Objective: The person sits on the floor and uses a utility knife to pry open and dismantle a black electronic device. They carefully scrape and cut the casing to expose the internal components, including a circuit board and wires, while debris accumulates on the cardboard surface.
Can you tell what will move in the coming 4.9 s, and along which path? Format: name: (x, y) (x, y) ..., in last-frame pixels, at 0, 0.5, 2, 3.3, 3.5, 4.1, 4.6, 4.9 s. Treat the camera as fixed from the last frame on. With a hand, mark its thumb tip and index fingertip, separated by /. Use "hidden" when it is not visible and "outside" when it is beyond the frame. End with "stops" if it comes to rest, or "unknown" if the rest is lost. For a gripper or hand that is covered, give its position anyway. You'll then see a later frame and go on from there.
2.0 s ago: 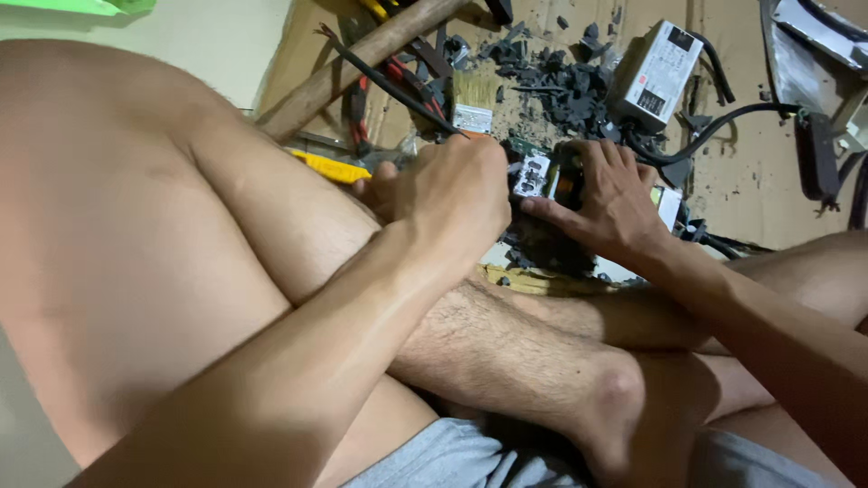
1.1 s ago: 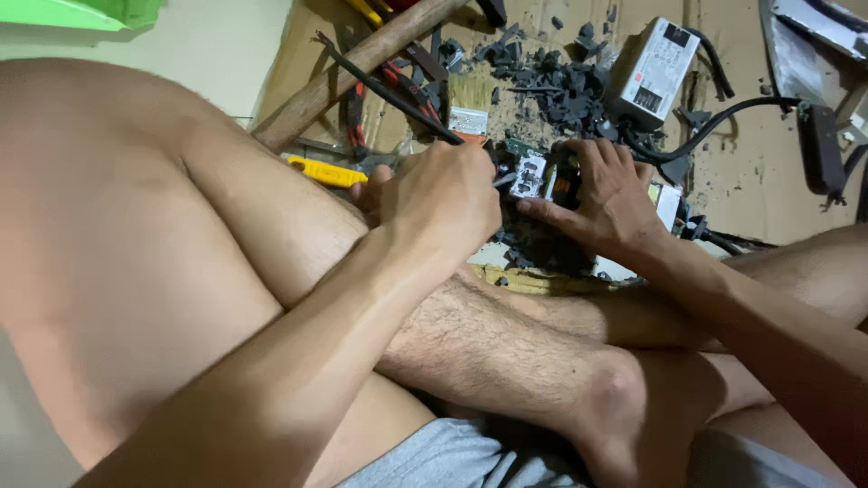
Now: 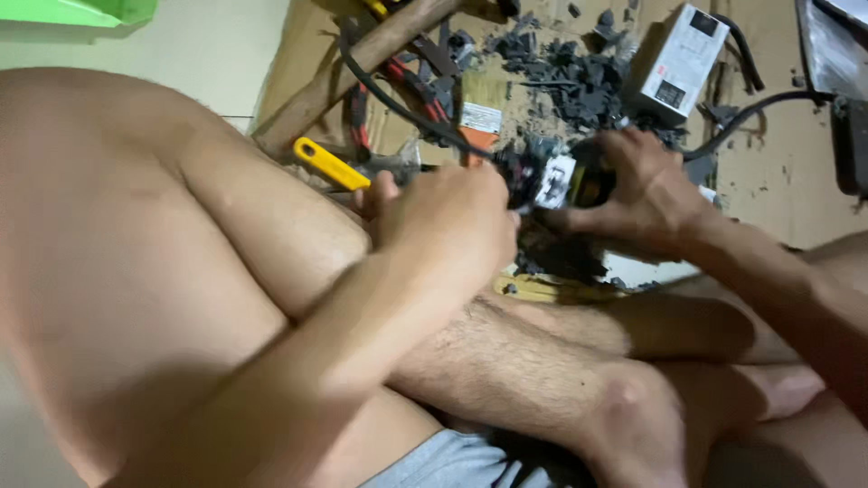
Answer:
black electronic device with exposed circuit board and cable: (586, 186) (670, 136) (562, 198) (582, 175) (577, 182) (560, 194) (560, 192) (577, 183)
flathead screwdriver: (518, 213) (530, 168) (489, 204) (505, 188) (500, 184) (493, 180) (487, 177) (484, 176)
left hand: (507, 222)/(490, 231) (533, 174)/(534, 176) (472, 218)/(454, 209) (494, 209)/(483, 208) (486, 199)/(470, 200) (484, 217)/(472, 220) (520, 207)/(512, 215) (453, 209)/(453, 205)
right hand: (548, 236)/(594, 155) (655, 161)/(683, 110) (522, 238)/(570, 157) (550, 204)/(586, 156) (536, 209)/(581, 155) (525, 226)/(569, 164) (528, 235)/(569, 163) (540, 219)/(576, 158)

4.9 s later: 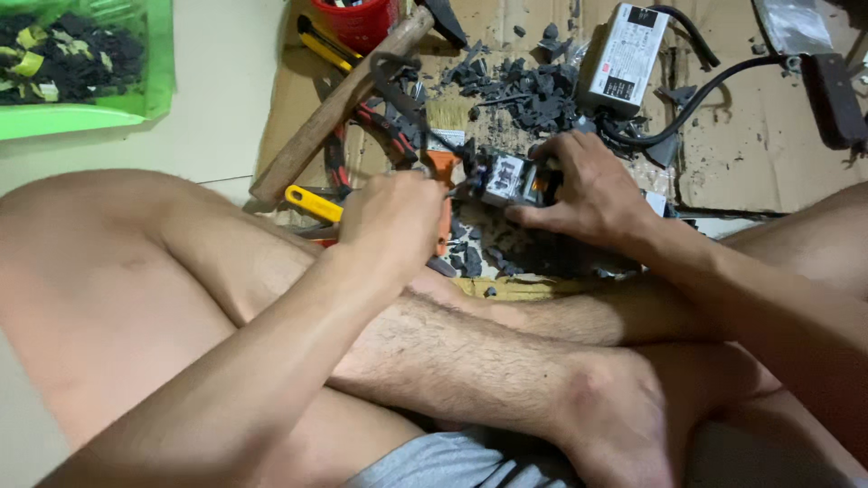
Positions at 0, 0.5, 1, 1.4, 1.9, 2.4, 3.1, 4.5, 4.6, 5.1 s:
flathead screwdriver: (448, 191) (453, 195) (457, 200) (451, 195) (450, 192) (449, 193) (452, 196) (464, 185) (463, 177) (423, 155)
left hand: (423, 225)/(425, 221) (448, 208)/(447, 207) (441, 240)/(438, 234) (452, 219)/(444, 217) (450, 214)/(448, 208) (445, 207)/(445, 203) (447, 215)/(446, 209) (447, 203)/(443, 212) (446, 208)/(444, 219) (430, 161)/(437, 165)

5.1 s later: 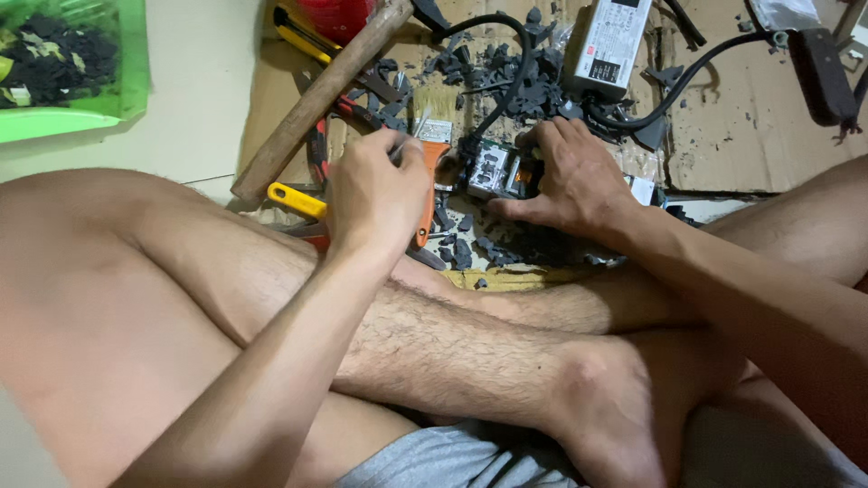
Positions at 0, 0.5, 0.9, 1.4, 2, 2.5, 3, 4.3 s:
black electronic device with exposed circuit board and cable: (525, 176) (522, 176) (522, 175) (519, 178) (526, 172) (525, 173) (520, 200) (518, 184)
flathead screwdriver: (403, 145) (451, 187) (442, 167) (434, 175) (433, 177) (440, 172) (428, 178) (437, 181)
left hand: (410, 151)/(419, 155) (443, 212)/(442, 213) (439, 176)/(437, 182) (426, 182)/(425, 188) (428, 186)/(430, 193) (442, 187)/(442, 193) (431, 188)/(432, 187) (434, 194)/(430, 201)
right hand: (492, 212)/(528, 148) (492, 214)/(526, 148) (491, 210)/(527, 145) (494, 214)/(526, 149) (498, 203)/(527, 144) (497, 207)/(529, 146) (436, 133)/(483, 141) (494, 123)/(509, 122)

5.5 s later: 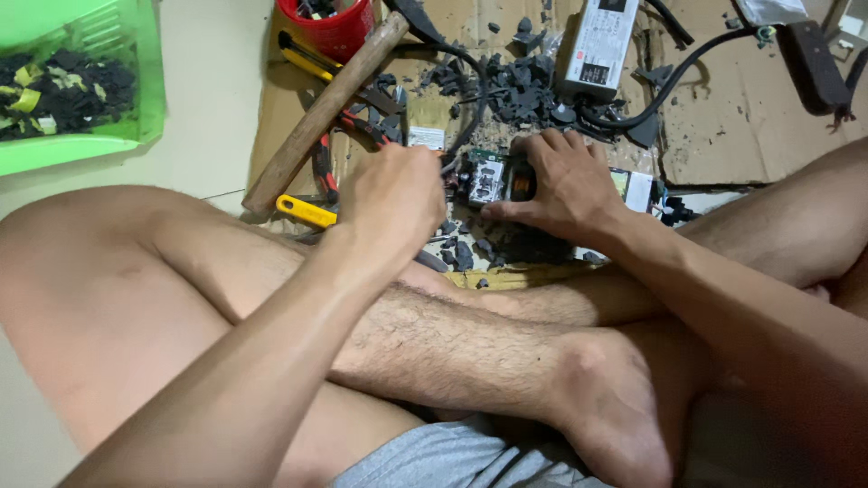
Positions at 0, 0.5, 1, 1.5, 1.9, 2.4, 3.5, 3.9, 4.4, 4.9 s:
black electronic device with exposed circuit board and cable: (522, 184) (520, 186) (516, 187) (509, 199) (507, 194) (507, 195) (515, 191) (529, 178) stops
flathead screwdriver: (446, 169) (433, 187) (448, 191) (433, 195) (421, 198) (436, 203) (441, 202) (443, 201) (456, 190) (453, 191)
left hand: (426, 201)/(423, 203) (431, 201)/(425, 213) (432, 215)/(431, 216) (440, 208)/(437, 209) (420, 203)/(422, 210) (427, 213)/(434, 223) (442, 220)/(441, 222) (427, 212)/(415, 220) (454, 196)/(459, 214) (450, 200)/(443, 209)
right hand: (480, 211)/(516, 151) (480, 207)/(517, 152) (488, 216)/(519, 158) (486, 238)/(505, 177) (489, 225)/(511, 174) (485, 223)/(507, 174) (492, 217)/(519, 174) (498, 205)/(527, 163) (496, 201)/(529, 164) (499, 205)/(535, 170)

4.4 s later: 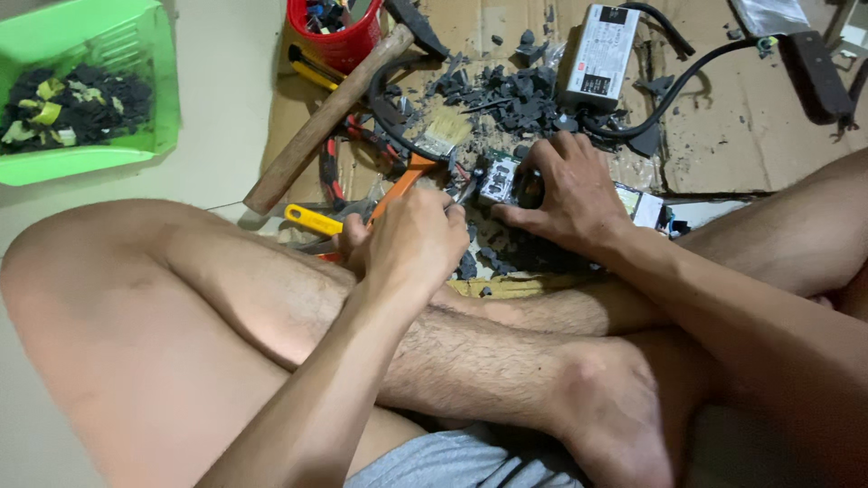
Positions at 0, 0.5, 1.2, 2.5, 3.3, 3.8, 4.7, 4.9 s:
flathead screwdriver: (457, 201) (454, 201) (464, 199) hidden hidden (439, 211) (451, 205) (459, 201)
left hand: (455, 207)/(460, 224) (451, 210)/(445, 218) (458, 225)/(452, 233) (461, 234)/(465, 241) (430, 233)/(434, 233) (428, 212)/(413, 219) (443, 218)/(435, 234) (457, 217)/(452, 231)
right hand: (498, 211)/(530, 174) (500, 214)/(536, 180) (495, 217)/(531, 177) (498, 227)/(521, 179) (496, 231)/(524, 179) (498, 222)/(524, 178) stops

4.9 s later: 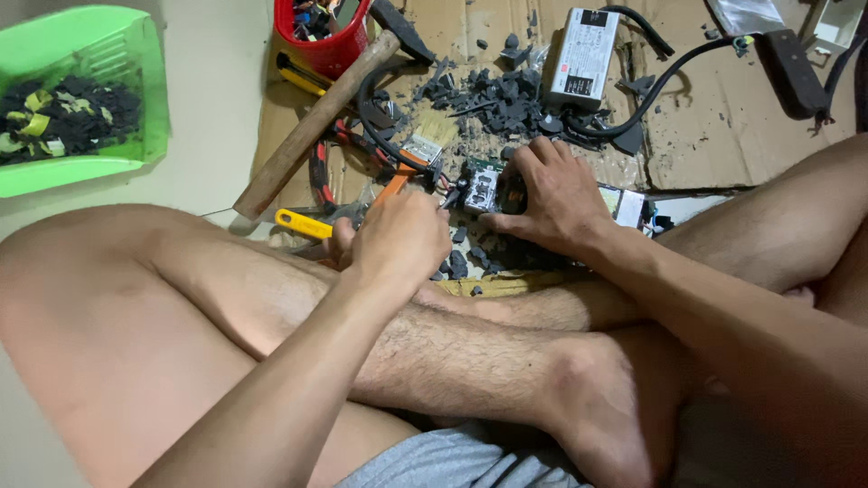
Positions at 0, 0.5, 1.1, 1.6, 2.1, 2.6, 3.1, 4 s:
flathead screwdriver: (445, 203) (446, 201) (448, 195) (446, 212) (444, 204) (443, 206) (446, 204) (459, 192)
left hand: (442, 220)/(439, 234) (440, 210)/(443, 230) (443, 203)/(448, 228) (438, 219)/(430, 235) (435, 210)/(450, 227) (437, 215)/(445, 229) (442, 218)/(442, 246) (443, 182)/(437, 206)

